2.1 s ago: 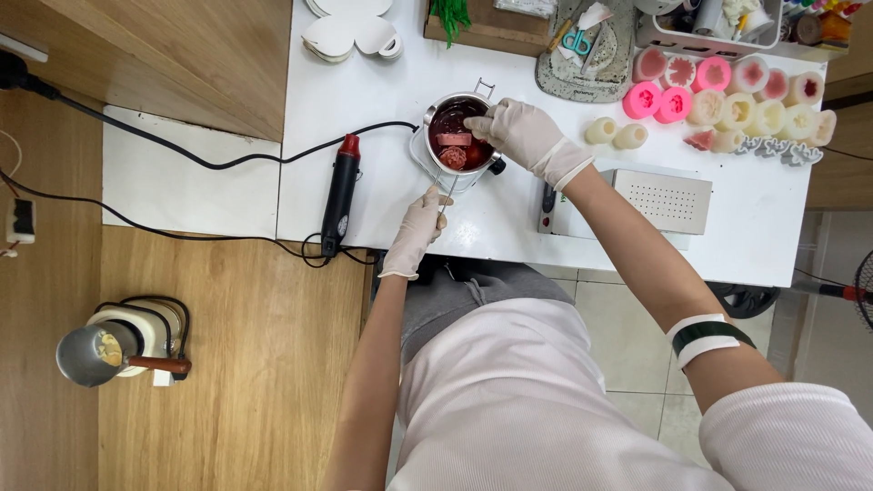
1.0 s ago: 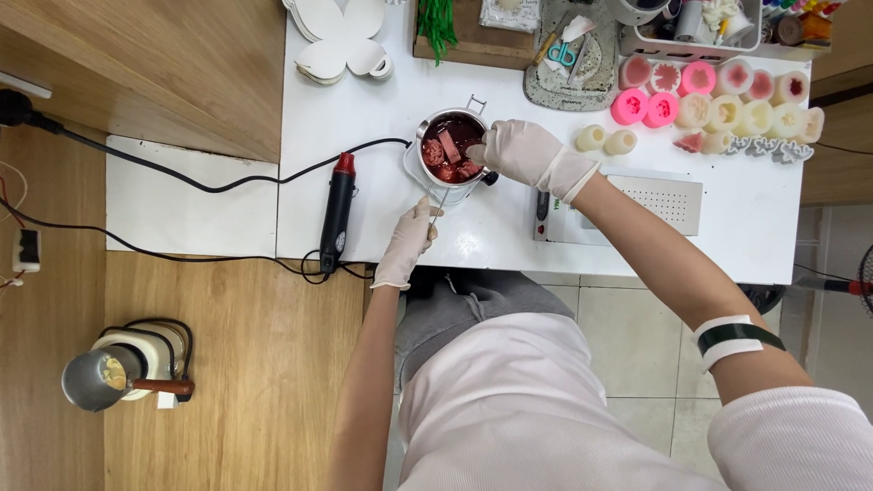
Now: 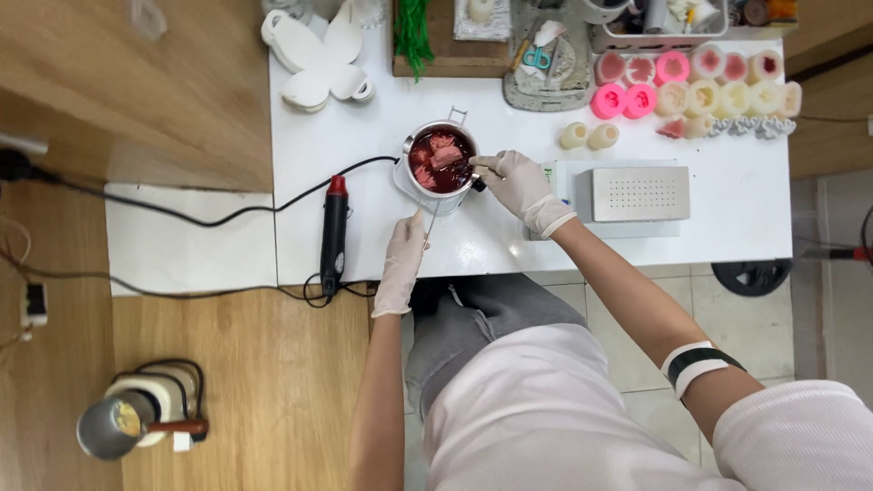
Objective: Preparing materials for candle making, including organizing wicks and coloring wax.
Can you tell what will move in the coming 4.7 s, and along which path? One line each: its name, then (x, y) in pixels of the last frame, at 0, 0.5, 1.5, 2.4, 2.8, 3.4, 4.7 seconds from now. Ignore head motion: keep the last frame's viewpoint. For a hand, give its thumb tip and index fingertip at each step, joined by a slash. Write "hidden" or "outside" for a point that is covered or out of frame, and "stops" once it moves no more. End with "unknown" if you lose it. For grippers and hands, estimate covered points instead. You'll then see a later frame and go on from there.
small metal ladle spoon: (471, 168) (481, 179) (481, 179) (480, 170) (477, 186) (483, 176) (502, 147)
small cream silicone mold: (573, 135) (584, 135) (614, 222) (486, 272) (460, 258) (431, 220) (447, 188)
left hand: (418, 217)/(424, 227) (380, 287)/(368, 280) (633, 261)/(594, 218) (504, 277)/(477, 250) (483, 263)/(443, 240) (452, 229)/(415, 207) (465, 199)/(435, 175)
right hand: (476, 171)/(472, 161) (587, 133)/(588, 110) (613, 237)/(601, 204) (489, 177)/(490, 147) (484, 192)/(471, 180) (491, 161)/(485, 166) (520, 118)/(510, 131)

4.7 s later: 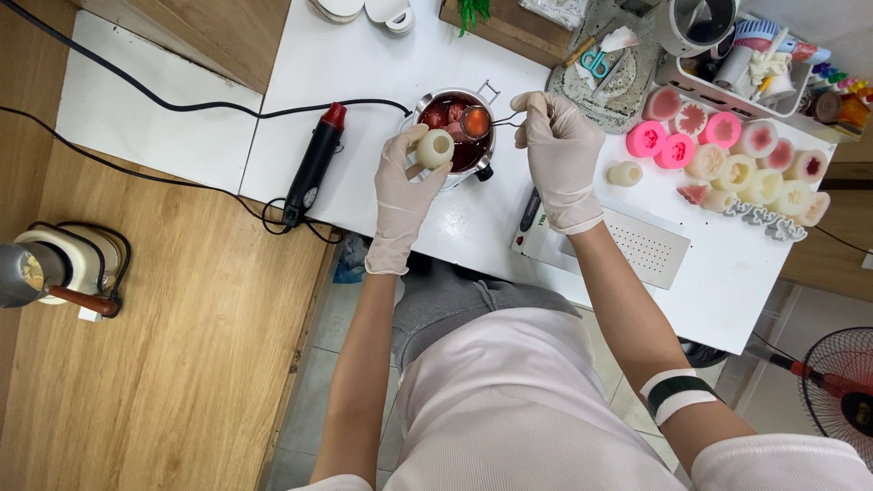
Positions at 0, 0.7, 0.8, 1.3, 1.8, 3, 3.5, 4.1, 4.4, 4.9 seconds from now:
small metal ladle spoon: (502, 121) (486, 119) (485, 120) (477, 128) (508, 108) (486, 147) (496, 132) (496, 116) (491, 118) (480, 126)
small cream silicone mold: (435, 149) (451, 138) (451, 137) (453, 135) (445, 133) (414, 148) (418, 147) (444, 141) (452, 137) (454, 137)
left hand: (451, 167)/(427, 130) (468, 158)/(441, 117) (468, 157)/(441, 116) (470, 154)/(442, 114) (461, 155)/(434, 115) (433, 170)/(402, 132) (435, 168)/(407, 130) (459, 161)/(437, 123) (469, 154)/(445, 117) (471, 152)/(446, 114)
right hand: (533, 98)/(519, 109) (517, 114)/(507, 114) (515, 121)/(508, 115) (498, 143)/(487, 137) (567, 90)/(547, 95) (499, 129)/(492, 134) (519, 112)/(507, 121) (529, 90)/(514, 104) (519, 101)/(508, 108) (506, 134)/(496, 129)

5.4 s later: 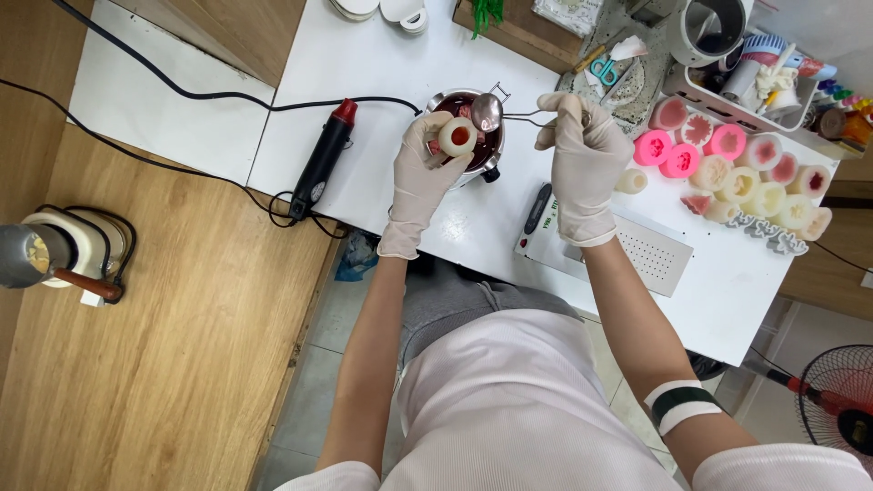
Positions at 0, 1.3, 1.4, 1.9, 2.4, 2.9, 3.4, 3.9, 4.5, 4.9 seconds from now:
small metal ladle spoon: (516, 116) (494, 144) (500, 142) (513, 122) (502, 118) (495, 128) (519, 117) (489, 154) (479, 161) (491, 150)
small cream silicone mold: (457, 136) (418, 148) (419, 146) (442, 142) (463, 140) (465, 139) (459, 137) (440, 148) (423, 153) (428, 151)
left hand: (471, 158)/(449, 118) (435, 168)/(408, 133) (437, 168)/(410, 133) (454, 162)/(433, 126) (477, 159)/(457, 119) (478, 155)/(457, 118) (471, 157)/(451, 120) (449, 169)/(432, 129) (433, 175)/(414, 137) (439, 174)/(419, 136)
right hand: (564, 102)/(548, 106) (514, 127)/(503, 133) (520, 124)/(507, 131) (545, 99)/(529, 111) (532, 103)/(521, 111) (512, 139)/(504, 132) (577, 97)/(559, 102) (496, 152)/(495, 145) (483, 148)/(479, 151) (508, 133)/(499, 140)

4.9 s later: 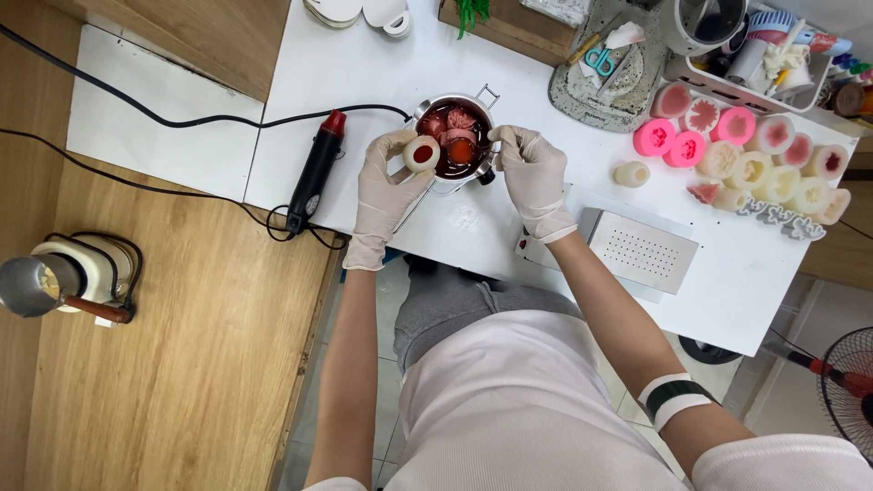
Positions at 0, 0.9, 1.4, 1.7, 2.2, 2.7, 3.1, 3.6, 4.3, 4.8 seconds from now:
small metal ladle spoon: (486, 149) (491, 124) (487, 128) (480, 136) (497, 151) (477, 160) (489, 149) (502, 132) (485, 129) (482, 139)
small cream silicone mold: (421, 153) (446, 146) (453, 144) (452, 144) (437, 143) (432, 145) (428, 145) (437, 145) (452, 144) (452, 144)
left hand: (434, 176)/(412, 138) (462, 168)/(440, 127) (467, 166)/(445, 125) (467, 164)/(444, 124) (451, 165)/(429, 125) (444, 167)/(420, 128) (443, 166)/(418, 128) (450, 166)/(429, 128) (467, 165)/(446, 126) (468, 164)/(444, 125)
right hand: (502, 130)/(494, 137) (523, 102)/(510, 114) (505, 136)/(497, 131) (495, 148)/(487, 142) (526, 140)/(515, 139) (484, 150)/(480, 151) (510, 131)/(500, 138) (534, 109)/(519, 120) (509, 128)/(501, 126) (495, 153)/(487, 149)

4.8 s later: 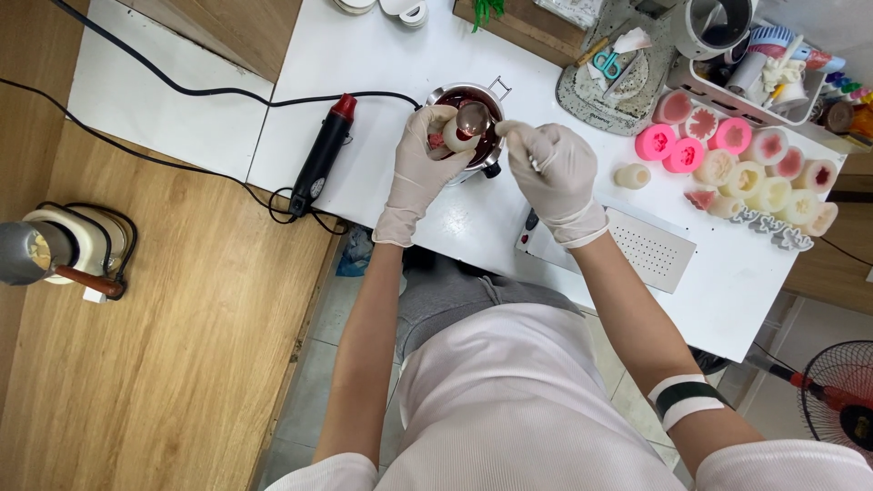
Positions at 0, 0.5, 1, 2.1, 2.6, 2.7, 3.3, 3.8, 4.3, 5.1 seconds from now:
small metal ladle spoon: (495, 127) (487, 150) (484, 150) (508, 111) (500, 111) (497, 114) (515, 119) (480, 155) (495, 140) (503, 108)
small cream silicone mold: (461, 134) (441, 131) (439, 131) (454, 133) (460, 131) (459, 131) (451, 128) (441, 134) (437, 132) (451, 131)
left hand: (476, 154)/(455, 115) (455, 153)/(432, 112) (451, 154)/(428, 114) (468, 155)/(448, 114) (474, 151)/(455, 111) (473, 152)/(454, 111) (463, 151)/(442, 110) (452, 156)/(431, 115) (450, 153)/(429, 115) (465, 153)/(447, 112)
right hand: (506, 141)/(500, 136) (501, 144)/(496, 139) (496, 133)/(489, 138) (543, 85)/(527, 99) (521, 113)/(513, 111) (517, 118)/(509, 114) (559, 99)/(542, 107) (480, 149)/(479, 145) (514, 118)/(504, 126) (531, 80)/(517, 95)

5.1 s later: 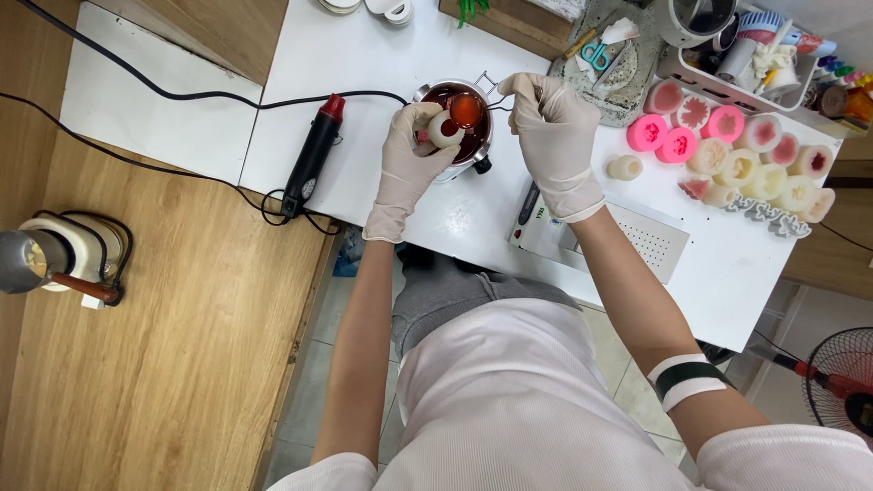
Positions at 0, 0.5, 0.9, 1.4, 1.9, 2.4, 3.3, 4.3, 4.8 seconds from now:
small metal ladle spoon: (494, 105) (486, 111) (494, 109) (475, 149) (484, 142) (499, 116) (482, 109) (473, 148) (486, 140)
small cream silicone mold: (445, 130) (450, 128) (447, 127) (430, 131) (427, 130) (433, 131) (447, 127) (435, 127) (432, 127)
left hand: (459, 152)/(439, 111) (463, 149)/(442, 109) (462, 147)/(441, 108) (442, 152)/(418, 113) (440, 151)/(416, 114) (446, 153)/(424, 114) (462, 149)/(440, 111) (447, 148)/(424, 109) (444, 148)/(421, 111)
right hand: (521, 76)/(507, 91) (501, 111)/(494, 107) (518, 108)/(511, 105) (478, 143)/(476, 138) (496, 121)/(488, 130) (524, 94)/(513, 105) (501, 107)/(493, 104) (472, 147)/(474, 141) (503, 118)/(493, 125)

